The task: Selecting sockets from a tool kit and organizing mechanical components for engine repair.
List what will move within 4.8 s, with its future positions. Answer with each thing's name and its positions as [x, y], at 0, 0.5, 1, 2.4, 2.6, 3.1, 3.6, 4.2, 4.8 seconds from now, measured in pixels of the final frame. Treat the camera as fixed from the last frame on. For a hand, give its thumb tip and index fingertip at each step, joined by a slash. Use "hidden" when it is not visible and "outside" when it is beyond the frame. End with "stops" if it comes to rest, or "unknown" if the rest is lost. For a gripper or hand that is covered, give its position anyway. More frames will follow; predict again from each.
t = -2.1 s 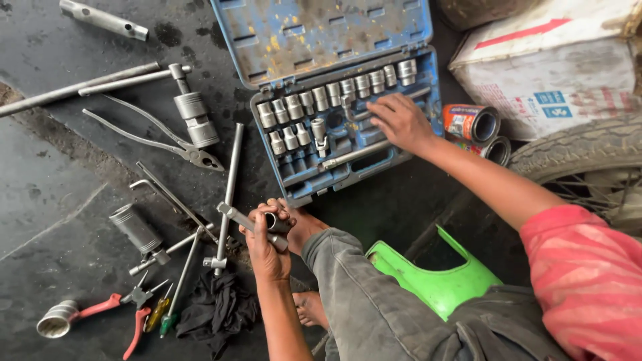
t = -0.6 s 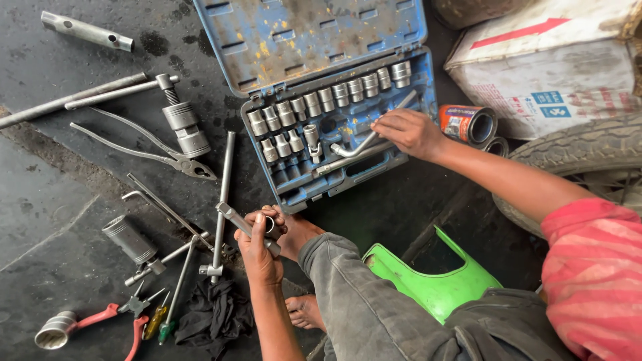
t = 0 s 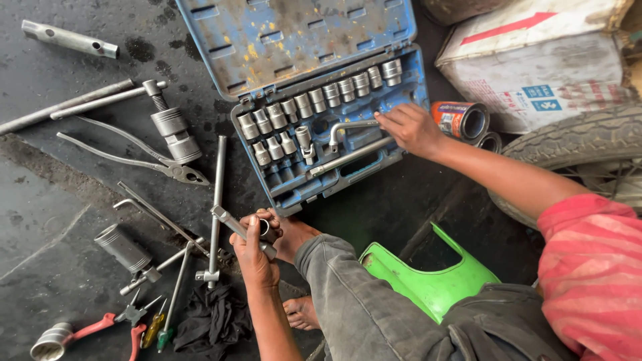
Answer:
L-shaped steel socket handle: [365, 124] [370, 130] [368, 125] [380, 120] [381, 119] [377, 122] [364, 128] [370, 124] [370, 127]
right hand: [384, 128]/[377, 115] [385, 128]/[385, 118] [391, 122]/[382, 114] [431, 111]/[430, 98] [430, 106]/[429, 96] [423, 105]/[424, 100] [378, 124]/[378, 110] [341, 147]/[333, 126] [361, 139]/[346, 134]

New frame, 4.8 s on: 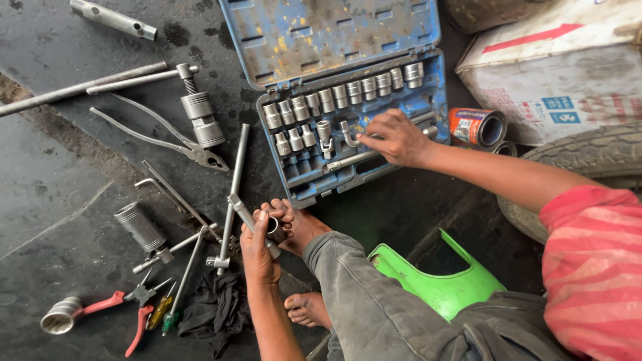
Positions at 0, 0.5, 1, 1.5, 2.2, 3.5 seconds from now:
short steel extension bar: [252, 225] [253, 224] [254, 222] [290, 217] [320, 162] hidden
medium steel socket: [274, 228] [274, 228] [277, 229] [270, 233] [260, 239] outside
left hand: [262, 213]/[279, 214] [262, 213]/[279, 216] [265, 213]/[284, 212] [307, 231]/[294, 208] [275, 230]/[260, 217] outside
right hand: [374, 143]/[360, 137] [403, 134]/[391, 127] [364, 165]/[364, 145] [304, 222]/[293, 208] [321, 157]/[313, 161] outside

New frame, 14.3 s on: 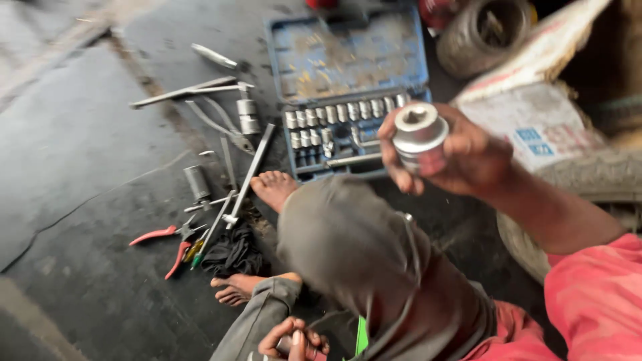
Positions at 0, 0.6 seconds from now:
medium steel socket: [291, 347] outside
large chrome socket: [420, 137] outside
left hand: [295, 334]/[287, 324] outside
right hand: [458, 140]/[390, 136] outside

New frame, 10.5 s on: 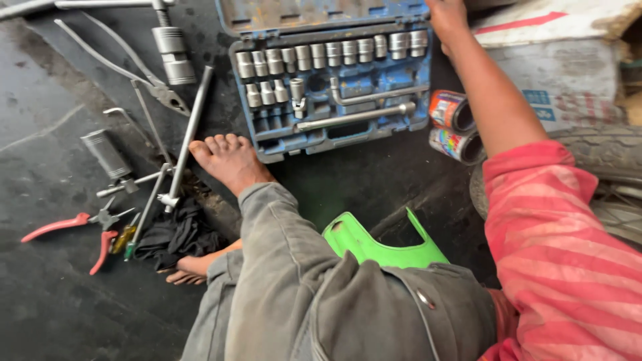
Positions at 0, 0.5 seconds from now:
right hand: outside/[429, 2] [407, 9]/[416, 5]

